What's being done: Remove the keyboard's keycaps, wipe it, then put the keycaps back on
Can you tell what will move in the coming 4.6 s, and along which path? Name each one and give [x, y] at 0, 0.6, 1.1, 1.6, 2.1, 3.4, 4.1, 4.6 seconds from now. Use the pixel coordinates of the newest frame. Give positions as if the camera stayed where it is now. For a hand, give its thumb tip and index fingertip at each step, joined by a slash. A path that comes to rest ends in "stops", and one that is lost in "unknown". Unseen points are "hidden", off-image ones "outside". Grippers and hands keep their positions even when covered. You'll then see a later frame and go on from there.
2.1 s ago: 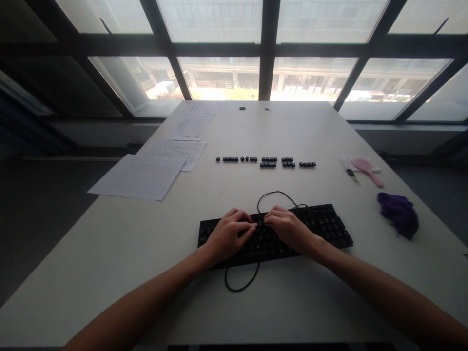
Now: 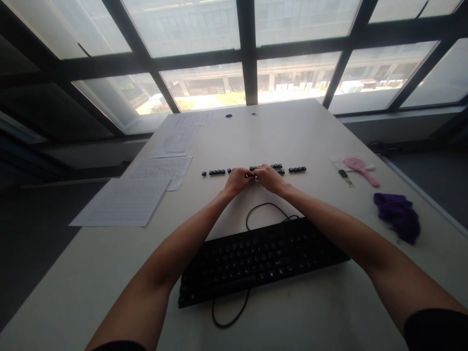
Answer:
bunch of black keycaps: [252, 176] [267, 238] [269, 241] [267, 241] [267, 242] [276, 238] hidden hidden
left hand: [254, 178]/[256, 176] [268, 243]/[271, 241] [265, 243]/[271, 239] [263, 242]/[267, 240] [264, 242]/[267, 242] [277, 242]/[278, 235] [273, 241]/[278, 238] [272, 217]/[275, 212]
right hand: [258, 176]/[255, 179] [273, 235]/[268, 241] [272, 240]/[269, 244] [271, 239]/[271, 248] [272, 239]/[268, 247] [279, 237]/[274, 236] [283, 236]/[279, 244] [286, 204]/[280, 205]

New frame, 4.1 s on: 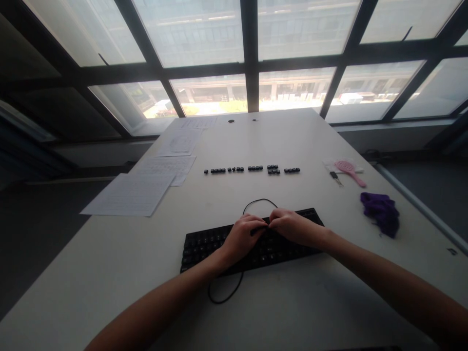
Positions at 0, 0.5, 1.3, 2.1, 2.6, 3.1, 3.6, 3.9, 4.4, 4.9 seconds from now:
small bunch of black keycaps: [273, 173] [273, 173] [273, 172] [276, 184] [287, 219] stops
left hand: [265, 230]/[271, 228] [266, 209]/[268, 205] [273, 174]/[277, 171] [277, 187]/[277, 183] [287, 226]/[290, 222] [283, 225]/[290, 223] [283, 224]/[287, 222] [284, 225]/[286, 223] [284, 225]/[286, 226] [284, 230]/[284, 230]
right hand: [274, 225]/[271, 233] [278, 198]/[273, 199] unknown

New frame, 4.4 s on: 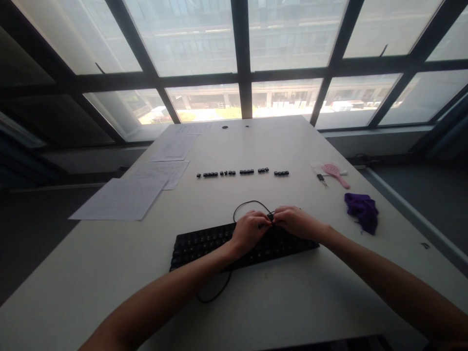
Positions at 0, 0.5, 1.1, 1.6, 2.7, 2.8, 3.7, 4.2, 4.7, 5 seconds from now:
bunch of black keycaps: [282, 174] [282, 174] [282, 174] [282, 174] [282, 174] [282, 174] [282, 174] [281, 172] [285, 183] [294, 213]
left hand: [271, 226]/[273, 226] [271, 230]/[271, 230] [271, 231]/[277, 225] [271, 231]/[277, 225] [272, 232]/[277, 224] [271, 232]/[277, 224] [270, 223]/[275, 218] [279, 176]/[280, 170] [285, 189]/[287, 187] [292, 221]/[296, 219]
right hand: [277, 222]/[277, 229] [286, 221]/[276, 228] [284, 222]/[280, 223] [283, 222]/[279, 226] [281, 220]/[279, 225] [281, 221]/[279, 226] [291, 205]/[285, 206] [286, 174]/[281, 170] [288, 182]/[286, 181] [298, 211]/[293, 209]

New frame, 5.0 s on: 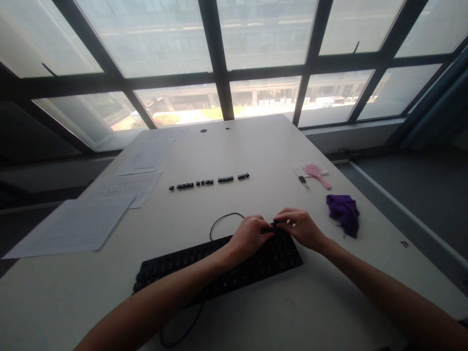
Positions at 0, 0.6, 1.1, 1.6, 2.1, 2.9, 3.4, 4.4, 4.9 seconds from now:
left hand: [272, 235]/[276, 232] [270, 237]/[275, 238] [270, 236]/[274, 236] [271, 236]/[274, 237] [272, 238]/[274, 242] [272, 240]/[274, 243] [274, 234]/[276, 235] [276, 235]/[279, 236] [278, 238]/[278, 243]
right hand: [277, 224]/[272, 222] [276, 230]/[270, 228] [276, 231]/[272, 226] [277, 235]/[271, 233] [276, 233]/[272, 231] [275, 230]/[272, 227] [272, 229]/[271, 224] [284, 222]/[281, 217] [286, 229]/[280, 230]

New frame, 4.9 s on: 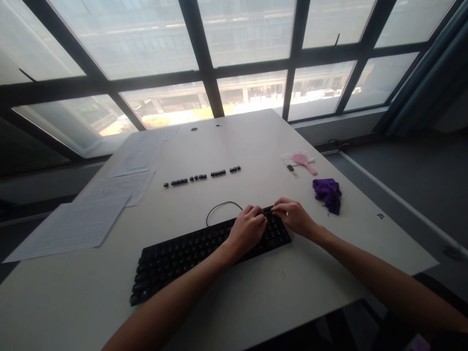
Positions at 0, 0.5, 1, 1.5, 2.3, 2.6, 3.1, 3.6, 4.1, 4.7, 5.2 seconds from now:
black keycap: [166, 185] [166, 185] [166, 185] [166, 185] [166, 185] [166, 185] [166, 185] [166, 185] [166, 185] [164, 189] [151, 200]
black keycap: [173, 183] [173, 183] [173, 183] [173, 183] [173, 183] [173, 183] [173, 183] [173, 183] [173, 183] [173, 183] [160, 195]
left hand: [267, 220]/[268, 224] [266, 220]/[267, 224] [266, 221]/[269, 218] [270, 226]/[274, 217] [269, 225]/[272, 219] [269, 224]/[272, 219] [269, 225]/[272, 219] [266, 221]/[270, 213] [167, 206]/[169, 203] [163, 191]/[165, 183] [152, 202]/[155, 200]
right hand: [274, 212]/[269, 213] [273, 213]/[268, 215] [273, 214]/[271, 222] [276, 213]/[274, 213] [278, 214]/[274, 218] [277, 212]/[274, 218] [278, 213]/[275, 219] [287, 215]/[277, 207] [256, 190]/[250, 191] [175, 185]/[173, 183] [159, 197]/[159, 198]

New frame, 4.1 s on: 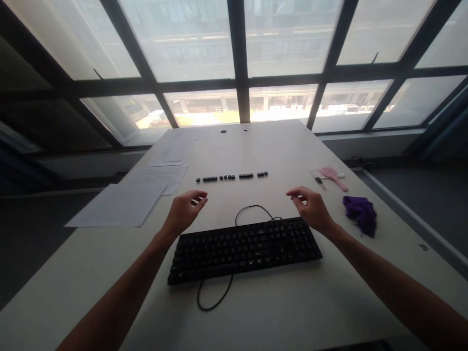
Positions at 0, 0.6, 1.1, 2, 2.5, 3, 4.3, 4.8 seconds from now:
black keycap: [198, 180] [196, 182] [186, 191] [176, 241] hidden hidden hidden hidden
black keycap: [205, 179] [205, 179] [194, 188] [189, 238] [193, 237] hidden hidden hidden
black keycap: hidden hidden hidden [193, 183] [193, 183] [193, 183] [189, 191] [189, 234]
black keycap: hidden hidden hidden [197, 183] [197, 183] [197, 183] [201, 188] [195, 233]
left hand: [207, 199]/[208, 196] [196, 184]/[198, 177] [189, 193]/[190, 191] [178, 241]/[184, 242] [175, 244]/[185, 241] [176, 250]/[186, 243] [196, 195]/[198, 191] [198, 238]/[201, 236]
right hand: [293, 196]/[286, 196] [208, 180]/[206, 178] [194, 189]/[194, 190] [193, 238]/[191, 241] [195, 236]/[193, 239] [192, 241]/[192, 247] [207, 188]/[205, 191] [205, 234]/[203, 235]

